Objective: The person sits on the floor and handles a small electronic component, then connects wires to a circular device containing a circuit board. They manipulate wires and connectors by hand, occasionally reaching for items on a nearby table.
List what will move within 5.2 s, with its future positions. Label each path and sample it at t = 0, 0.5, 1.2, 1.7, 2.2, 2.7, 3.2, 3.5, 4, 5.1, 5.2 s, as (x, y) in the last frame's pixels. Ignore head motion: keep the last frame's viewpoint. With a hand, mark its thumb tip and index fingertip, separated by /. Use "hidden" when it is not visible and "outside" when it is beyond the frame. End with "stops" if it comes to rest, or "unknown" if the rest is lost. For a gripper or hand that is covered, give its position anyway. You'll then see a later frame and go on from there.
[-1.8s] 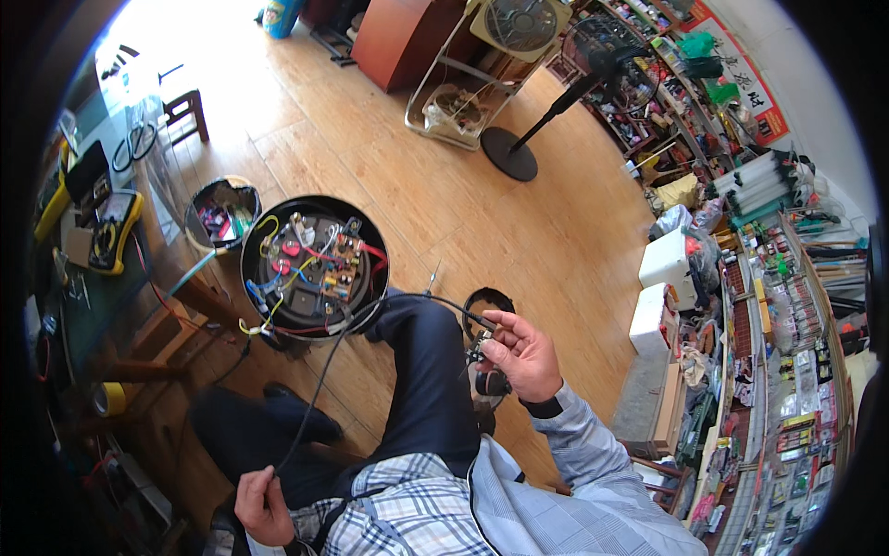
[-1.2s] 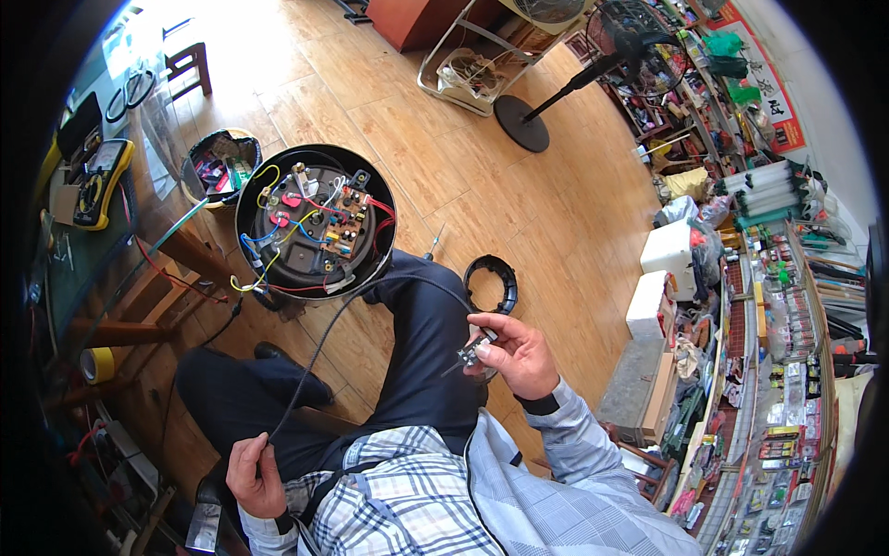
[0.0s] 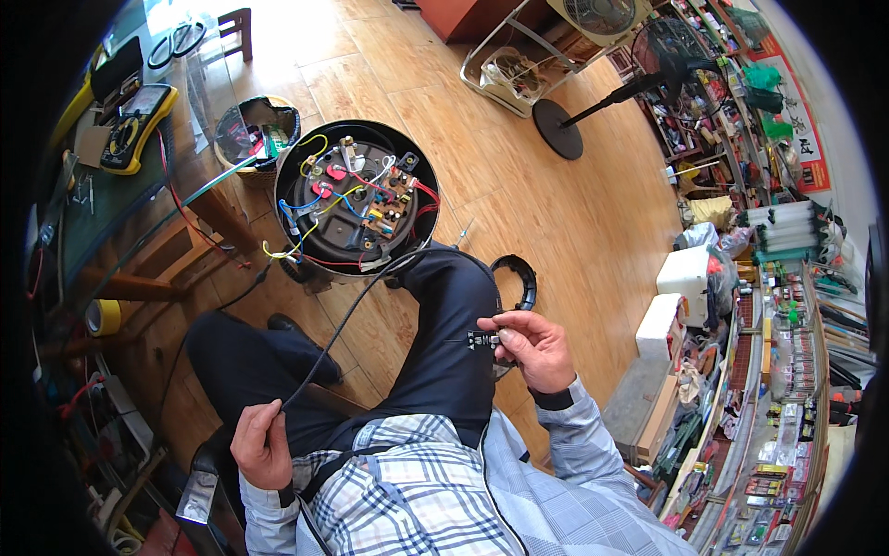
black power cord with plug: (371, 286) (378, 289) (396, 299) (398, 293) (396, 286) (405, 270) (403, 262) (405, 267) (410, 280) (424, 286) (425, 287)
left hand: (277, 415)/(277, 401) (288, 414)/(285, 401) (300, 420)/(295, 409) (313, 418)/(309, 407) (323, 415)/(318, 404) (342, 419)/(337, 407) (343, 413)/(337, 401) stops
right hand: (506, 331)/(494, 315) (499, 329)/(492, 311) (496, 319)/(501, 303) (497, 303)/(502, 286) (494, 290)/(498, 271) (494, 250)/(500, 231) (492, 240)/(497, 220) (493, 260)/(499, 240) (505, 304)/(507, 285) (517, 328)/(517, 309) (517, 328)/(517, 310)

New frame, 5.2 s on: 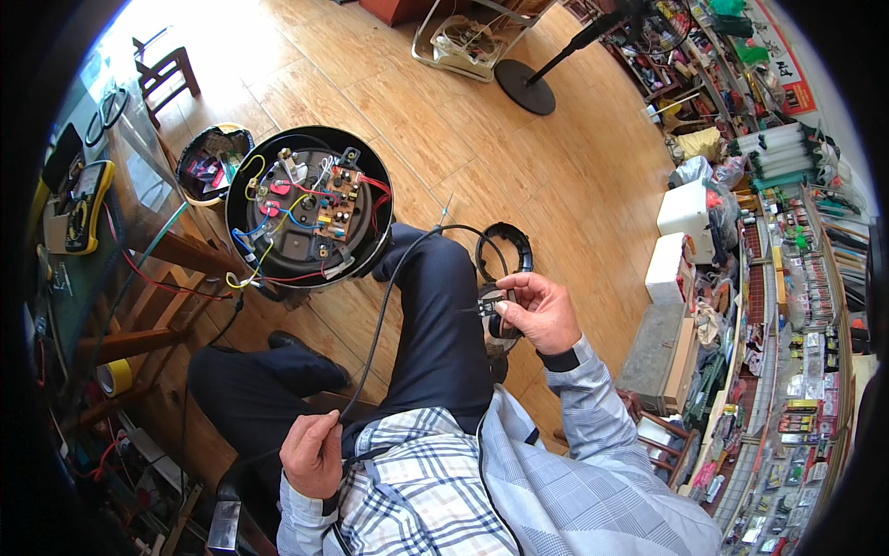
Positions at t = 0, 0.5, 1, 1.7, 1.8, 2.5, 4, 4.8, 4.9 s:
black power cord with plug: (390, 282) (393, 281) (399, 287) (400, 285) (401, 285) (399, 297) (399, 301) (346, 262) (327, 252)
left hand: (335, 426)/(332, 413) (334, 428)/(333, 414) (334, 427)/(332, 413) (333, 425)/(332, 412) (333, 425)/(332, 411) (333, 424)/(332, 411) (334, 423)/(332, 409) (299, 418)/(292, 403) (274, 419)/(264, 404)
right hand: (499, 305)/(497, 285) (513, 310)/(507, 293) (515, 313)/(509, 299) (517, 309)/(513, 292) (518, 309)/(514, 292) (517, 314)/(510, 298) (513, 312)/(508, 299) (467, 252)/(464, 232) (454, 240)/(450, 218)

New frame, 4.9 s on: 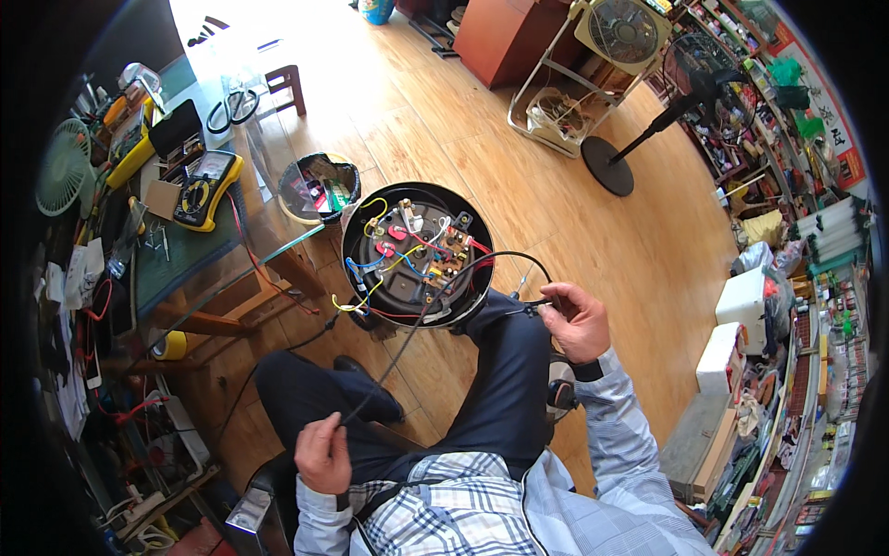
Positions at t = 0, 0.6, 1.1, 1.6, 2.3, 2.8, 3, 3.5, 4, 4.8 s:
black power cord with plug: (432, 299) (384, 246) (365, 245) (361, 248) (363, 256) (364, 256) (364, 256) (362, 255) (356, 250) (356, 250)
left hand: (339, 430)/(336, 416) (288, 400)/(283, 392) stops
right hand: (542, 310)/(541, 290) (504, 256)/(499, 238) (487, 251)/(482, 233) (486, 249)/(480, 232) (491, 247)/(486, 226) unknown

